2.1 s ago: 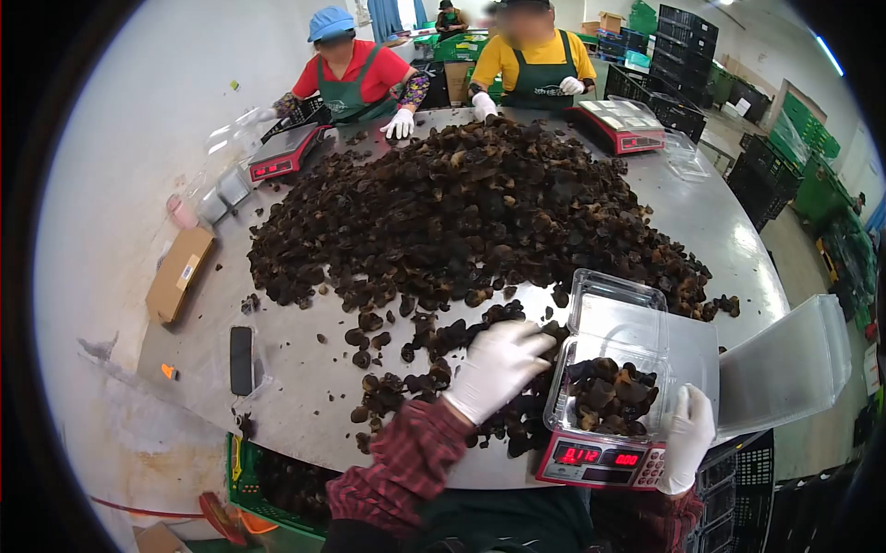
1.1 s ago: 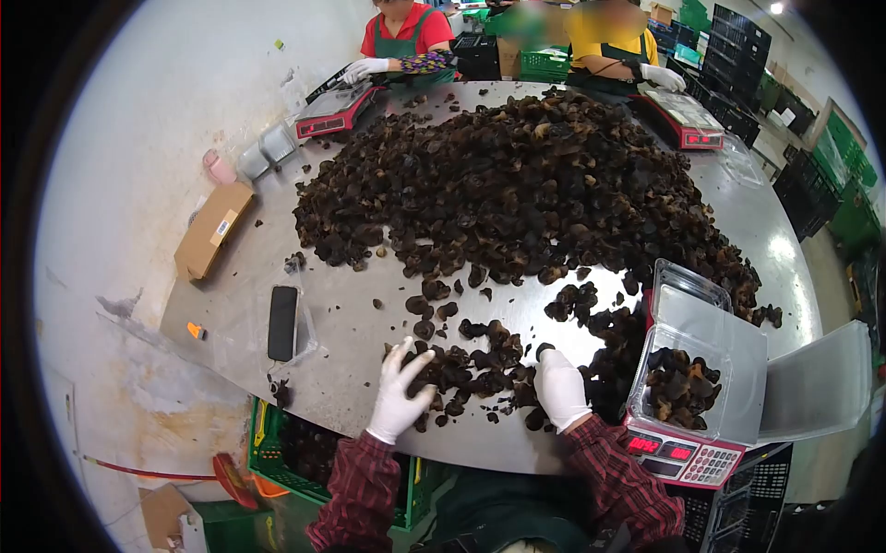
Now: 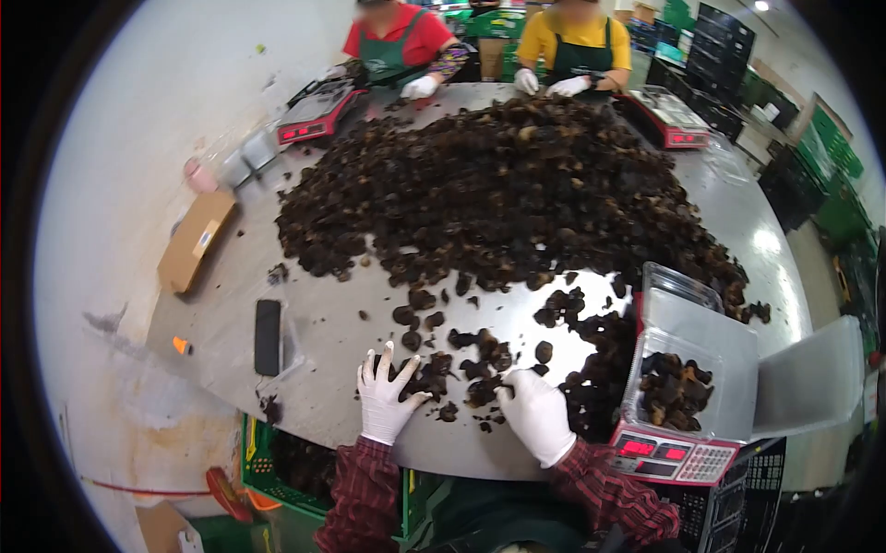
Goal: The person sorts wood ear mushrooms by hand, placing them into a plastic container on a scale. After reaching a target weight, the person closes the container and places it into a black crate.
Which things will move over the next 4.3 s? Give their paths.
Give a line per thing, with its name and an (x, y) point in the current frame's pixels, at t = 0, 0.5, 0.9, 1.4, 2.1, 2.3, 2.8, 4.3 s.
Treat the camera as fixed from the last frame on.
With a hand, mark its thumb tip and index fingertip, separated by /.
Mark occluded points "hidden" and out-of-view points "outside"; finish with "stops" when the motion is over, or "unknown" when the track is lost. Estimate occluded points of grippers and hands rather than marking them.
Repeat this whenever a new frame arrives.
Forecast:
clear plastic clamshell container: (676, 359) (676, 359) (678, 356) (680, 367) (675, 354) (673, 386) (655, 384) hidden
left hand: (423, 396)/(416, 363) (466, 354)/(461, 347) (690, 411)/(703, 387) (670, 376)/(674, 336) (663, 299)/(656, 259) (644, 371)/(665, 344) (629, 422)/(632, 374) (590, 416)/(602, 395)
right hand: (502, 390)/(509, 384) (708, 397)/(723, 388) (722, 391)/(728, 384) (729, 410)/(732, 408) (723, 412)/(701, 436) (739, 413)/(710, 435) (704, 431)/(696, 436) (863, 380)/(867, 380)

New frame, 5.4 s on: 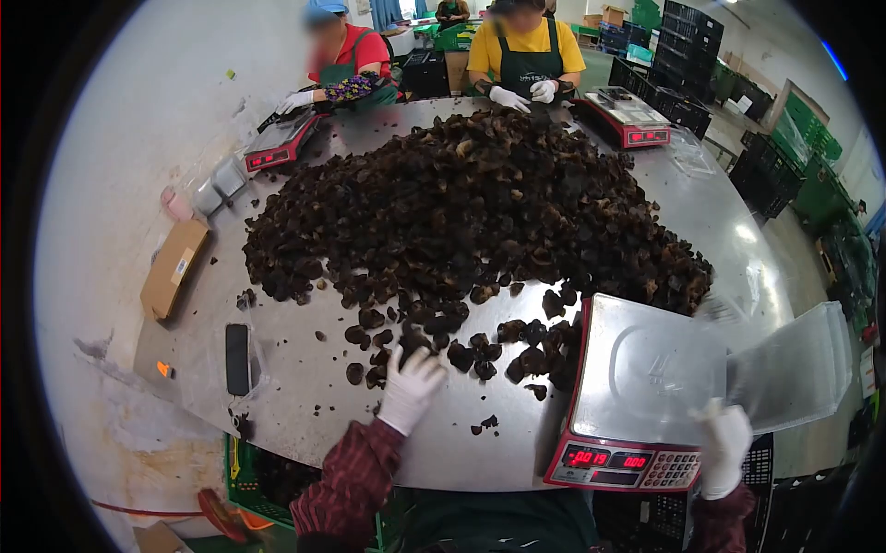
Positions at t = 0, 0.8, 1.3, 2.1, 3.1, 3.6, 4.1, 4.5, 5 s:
clear plastic clamshell container: (692, 362) (676, 367) (676, 367) (676, 367) (676, 367) (666, 364) (624, 370) stops
left hand: (433, 382)/(442, 371) (461, 401)/(465, 388) (456, 330)/(461, 319) (461, 370)/(460, 359) (430, 395)/(429, 385) (638, 401)/(653, 383) (427, 329)/(412, 292) (424, 349)/(432, 337) (450, 408)/(453, 386)
right hand: (703, 420)/(707, 409) (500, 465)/(512, 454) (511, 429)/(517, 428) (489, 366)/(498, 364) (646, 414)/(659, 393) (685, 404)/(681, 405) (683, 419)/(684, 419) (470, 432)/(480, 418) (490, 432)/(504, 433)

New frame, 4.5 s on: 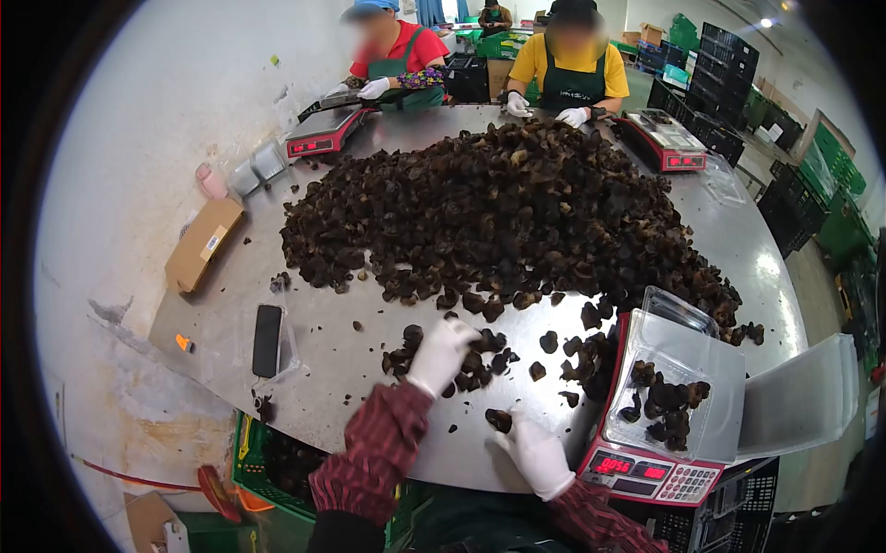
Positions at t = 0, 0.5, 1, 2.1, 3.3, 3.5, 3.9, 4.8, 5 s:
left hand: (467, 348)/(477, 337) (489, 407)/(495, 386) (474, 404)/(477, 387) (532, 439)/(538, 414) (457, 360)/(454, 342) (399, 370)/(396, 356) (407, 375)/(406, 357) (472, 391)/(480, 382) (494, 366)/(503, 353)
right hand: (504, 432)/(516, 420) (520, 434)/(535, 436) (527, 433)/(534, 436) (684, 425)/(689, 417) (719, 431)/(713, 429) (593, 442)/(598, 436) (494, 379)/(505, 374) (521, 431)/(527, 429) (623, 424)/(633, 415)

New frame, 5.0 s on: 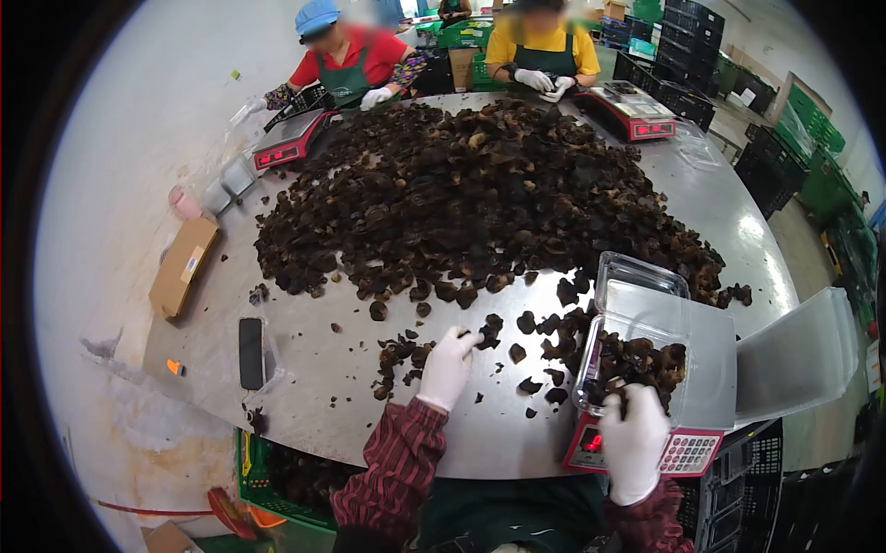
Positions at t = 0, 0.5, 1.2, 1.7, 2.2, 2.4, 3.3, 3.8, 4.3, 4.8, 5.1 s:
left hand: (471, 353)/(479, 339) (522, 327)/(529, 311) (541, 392)/(545, 377) (565, 354)/(573, 338) (521, 315)/(534, 302) (530, 320)/(540, 308) (620, 337)/(629, 320) (516, 346)/(519, 335) (501, 379)/(501, 371) (439, 395)/(435, 377) (494, 407)/(492, 392)
right hand: (606, 399)/(615, 389) (685, 394)/(707, 374) (707, 391)/(704, 390) (698, 396)/(694, 395) (712, 406)/(705, 408) (709, 405)/(700, 410) (712, 407)/(703, 412) (711, 411)/(703, 414) (643, 375)/(666, 377) (526, 423)/(543, 419) (511, 396)/(512, 397)

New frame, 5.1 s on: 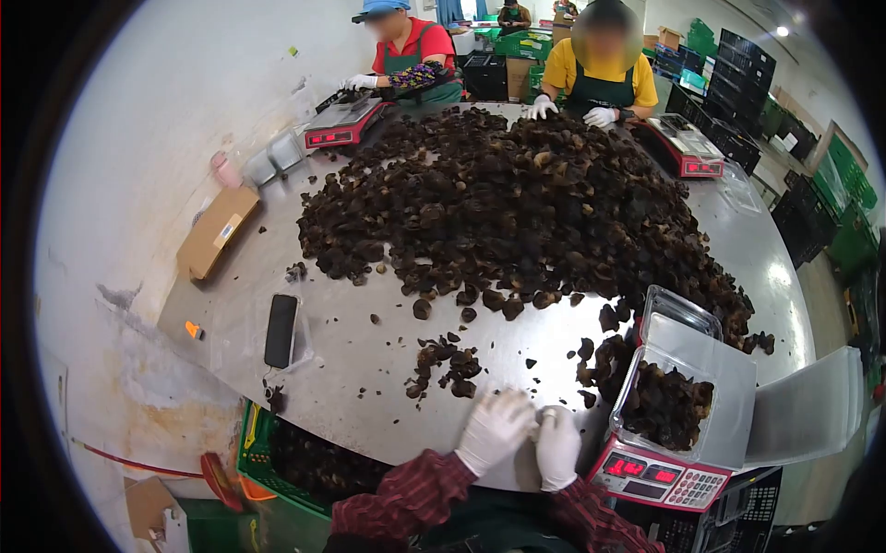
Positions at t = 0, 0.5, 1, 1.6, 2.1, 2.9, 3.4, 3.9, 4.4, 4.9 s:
clear plastic clamshell container: (670, 379) (670, 379) (670, 379) (670, 379) (669, 381) (656, 402) outside hidden hidden hidden
left hand: (527, 420)/(528, 405) (396, 380)/(392, 374) (390, 375)/(397, 359) (602, 358)/(617, 339) (657, 325)/(665, 298) (614, 435)/(623, 383) (585, 434)/(594, 415) (574, 369)/(581, 361) (708, 338)/(719, 332) (601, 320)/(606, 307)
right hand: (545, 412)/(545, 413) (532, 437)/(535, 440) (529, 437)/(533, 439) (543, 477)/(547, 473) (701, 455)/(700, 454) (695, 447)/(686, 455) outside (804, 499)/(798, 497) (844, 394)/(839, 414) (848, 389)/(840, 417)

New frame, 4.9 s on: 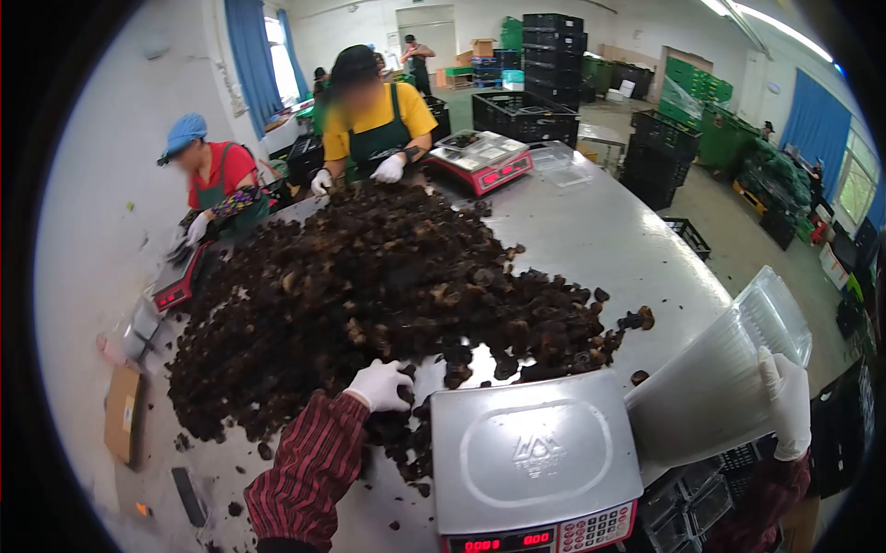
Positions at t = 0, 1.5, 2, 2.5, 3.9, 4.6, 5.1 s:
left hand: (405, 409)/(408, 392) (336, 493)/(335, 476) (381, 519)/(379, 506) (368, 462)/(370, 457) (355, 503)/(359, 491) outside/(239, 541) (352, 504)/(347, 486)
right hand: (763, 353)/(768, 384) (767, 362)/(769, 375) (770, 359)/(777, 375) (770, 363)/(775, 378) outside outside (381, 543)/(390, 542)

